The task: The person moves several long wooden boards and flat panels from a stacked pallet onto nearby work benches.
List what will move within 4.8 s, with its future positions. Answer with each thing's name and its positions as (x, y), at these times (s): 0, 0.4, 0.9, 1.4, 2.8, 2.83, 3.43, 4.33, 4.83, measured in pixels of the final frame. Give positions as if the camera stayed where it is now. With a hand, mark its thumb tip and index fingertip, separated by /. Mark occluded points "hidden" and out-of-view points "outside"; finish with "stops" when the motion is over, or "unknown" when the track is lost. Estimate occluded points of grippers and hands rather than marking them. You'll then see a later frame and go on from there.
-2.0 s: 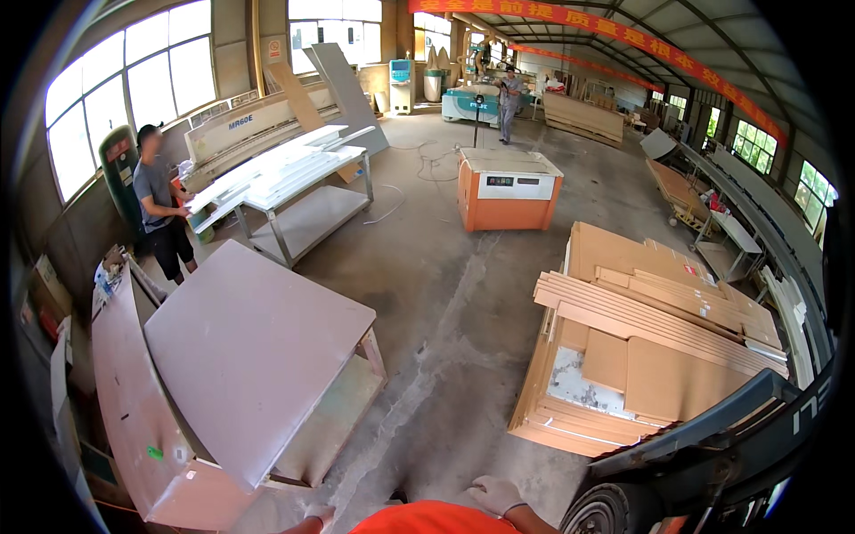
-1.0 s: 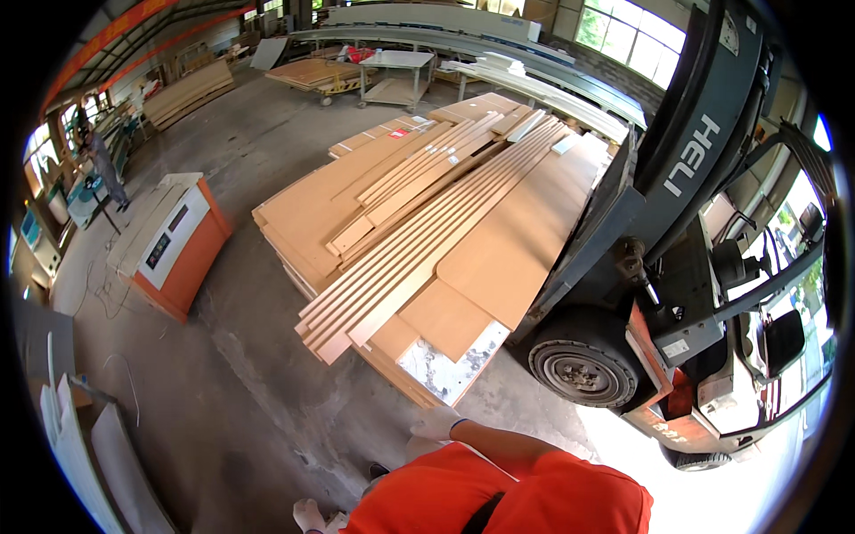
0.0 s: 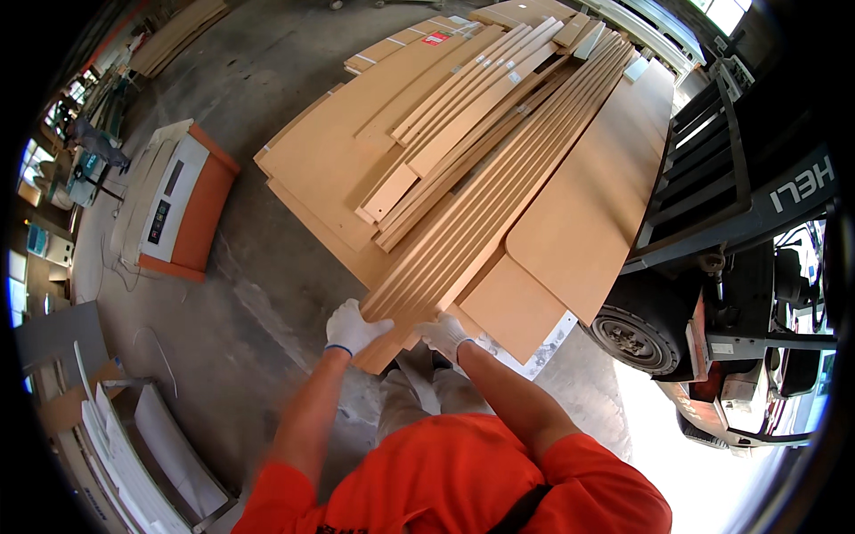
first bundle of long wooden boards: (514, 194) (540, 175) (516, 169) (477, 190) (503, 183) (505, 182) (501, 187) (469, 251) (487, 229)
second bundle of long wooden boards: (496, 182) (522, 163) (491, 153) (441, 177) (477, 154) (480, 152) (475, 153) (372, 254) (372, 254)
left hand: (388, 326)/(357, 306) (423, 339)/(387, 285) (375, 370)/(345, 322) (319, 418)/(294, 378) (336, 397)/(312, 383) (336, 397)/(312, 383) (339, 405)/(319, 389) (345, 403)/(329, 387) (339, 414)/(321, 397)
right hand: (417, 324)/(422, 326) (420, 304)/(428, 330) (369, 349)/(382, 369) (368, 346)/(377, 362) (443, 295)/(455, 293) (441, 296)/(453, 291) (431, 285)/(448, 284) (472, 233)/(469, 245) (528, 194)/(502, 192)

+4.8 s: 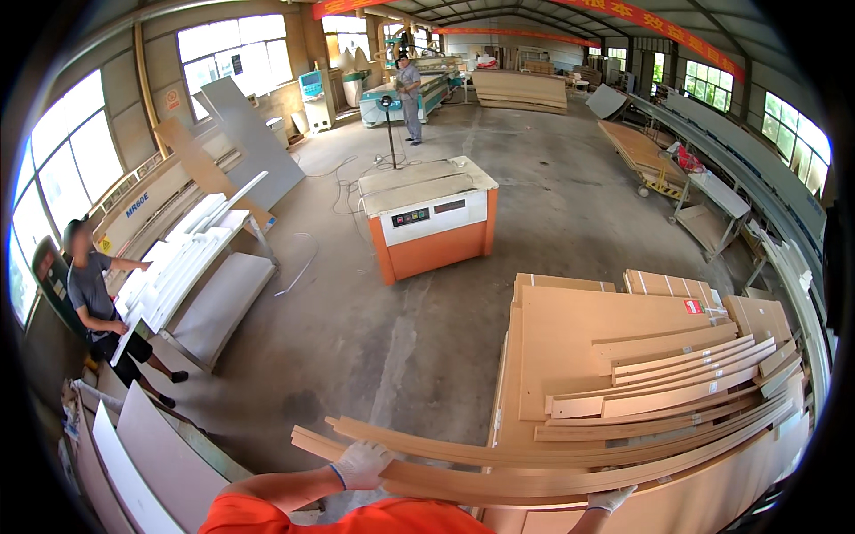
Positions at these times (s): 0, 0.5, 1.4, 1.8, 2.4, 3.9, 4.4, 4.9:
first bundle of long wooden boards: (598, 483) (543, 479) (392, 503) outside outside hidden hidden hidden
left hand: (384, 478)/(390, 457) (374, 478)/(371, 456) (279, 473)/(270, 446) (245, 525)/(224, 500) unknown
right hand: (641, 482)/(628, 466) (632, 448)/(613, 439) (530, 411)/(510, 404) (453, 468)/(433, 449) outside unknown

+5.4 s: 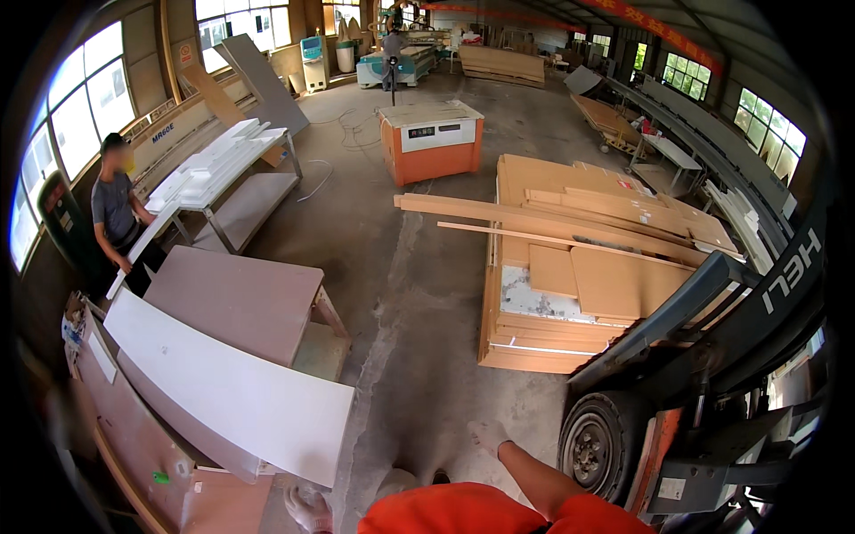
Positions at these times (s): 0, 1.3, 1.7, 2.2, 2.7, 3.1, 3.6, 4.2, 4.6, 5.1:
second bundle of long wooden boards: (574, 227) (594, 246) (586, 243) (570, 216) (587, 234) (549, 270) (491, 364) (334, 414) (219, 507) outside
left hand: (314, 494)/(292, 488) (392, 209)/(385, 220) (399, 210)/(398, 221) (408, 188)/(406, 196) (379, 227)/(378, 229) (319, 309)/(321, 310) (311, 523)/(314, 517) outside outside outside
right hand: (469, 425)/(469, 432) (538, 315)/(533, 324) (504, 304)/(499, 316) (562, 255)/(548, 266) (638, 259)/(626, 256) (628, 257)/(614, 254) (576, 232)/(559, 225) (307, 352)/(290, 364) outside/(236, 532) outside

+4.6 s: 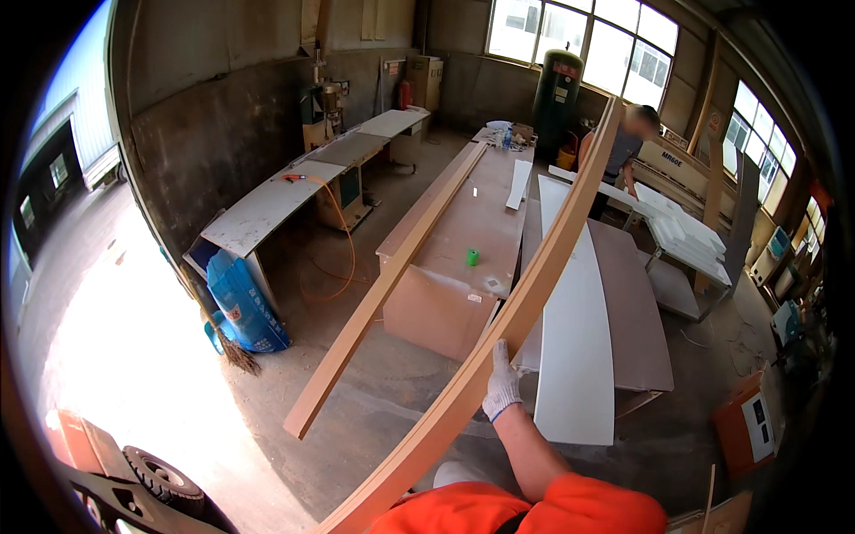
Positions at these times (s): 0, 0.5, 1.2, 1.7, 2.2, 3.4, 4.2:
second bundle of long wooden boards: (508, 334) (415, 288) (399, 268) (400, 263) (399, 267) hidden hidden
left hand: outside (250, 527)/outside (258, 460)/(258, 465) (291, 425)/(294, 428) (310, 389)/(314, 393) (551, 478)/(547, 478) (698, 467)/(710, 462)
right hand: (504, 342)/(490, 349) (402, 302)/(406, 320) (389, 275)/(398, 284) (387, 278)/(390, 284) (389, 324)/(398, 335) outside (674, 516)/(662, 519)

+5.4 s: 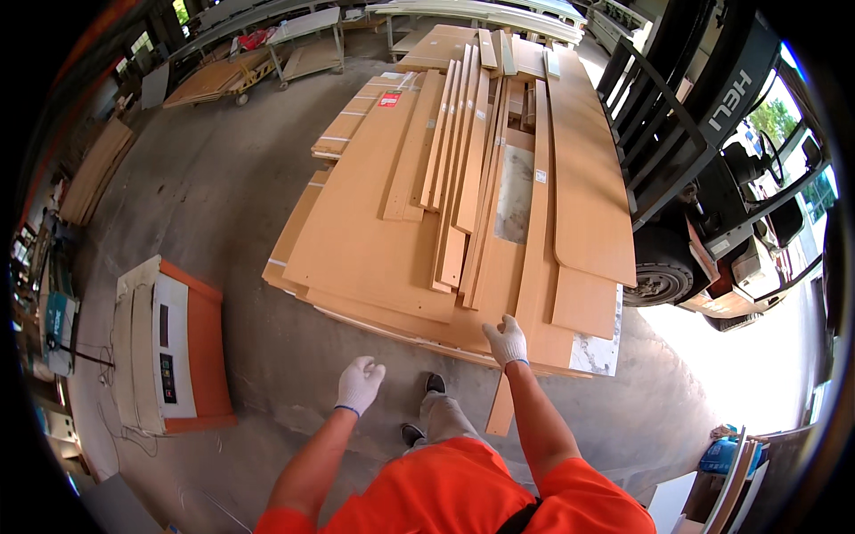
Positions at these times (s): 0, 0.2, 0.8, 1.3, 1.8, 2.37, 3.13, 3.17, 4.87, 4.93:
bunch of medium drilled wooden slats: (464, 200) (464, 200) (469, 164) (422, 165) (413, 190) (404, 202) (393, 185) (390, 186) (387, 124) (387, 124)
bunch of medium narrow wooden slats: (486, 200) (486, 200) (492, 176) (487, 191) (450, 203) (417, 207) (410, 183) (407, 184) (401, 124) (401, 124)
bundle of short wooden slats: (441, 136) (441, 136) (441, 136) (441, 136) (441, 136) (441, 136) (441, 136) (441, 136) (445, 159) (449, 168)
left hand: (383, 368)/(372, 361) (425, 300)/(404, 293) (464, 227)/(443, 233) (398, 265)/(373, 262) (407, 309)/(386, 293) (372, 345)/(379, 352) (388, 346)/(400, 340) (385, 352)/(397, 346) (390, 236)/(367, 217) (396, 242)/(373, 220)
right hand: (487, 325)/(507, 317) (475, 282)/(499, 279) (472, 265)/(487, 270) (465, 324)/(478, 329) (413, 333)/(430, 339) (399, 317)/(421, 303) (402, 280)/(423, 249) (400, 287)/(422, 255) (388, 222)/(423, 206) (400, 229)/(432, 211)

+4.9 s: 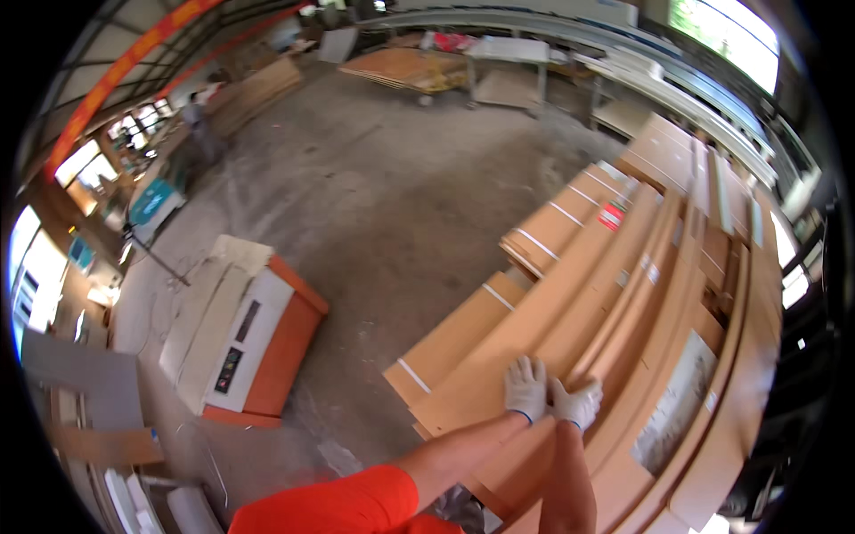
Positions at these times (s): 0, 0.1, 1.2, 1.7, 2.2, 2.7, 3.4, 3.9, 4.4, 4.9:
bundle of short wooden slats: (631, 300) (630, 312) (595, 325) (591, 325) (589, 332) (556, 383) (489, 495) outside hidden hidden
left hand: (541, 378)/(526, 345) (544, 387)/(531, 351) (498, 475)/(495, 440) (502, 445)/(493, 430) (510, 448)/(494, 456) (474, 461)/(472, 476) (499, 445)/(525, 477) outside unknown
right hand: (549, 370)/(592, 365) (557, 381)/(597, 372) (500, 467)/(506, 456) (500, 457)/(509, 454) (486, 457)/(535, 456) (444, 496)/(493, 498) outside outside outside outside

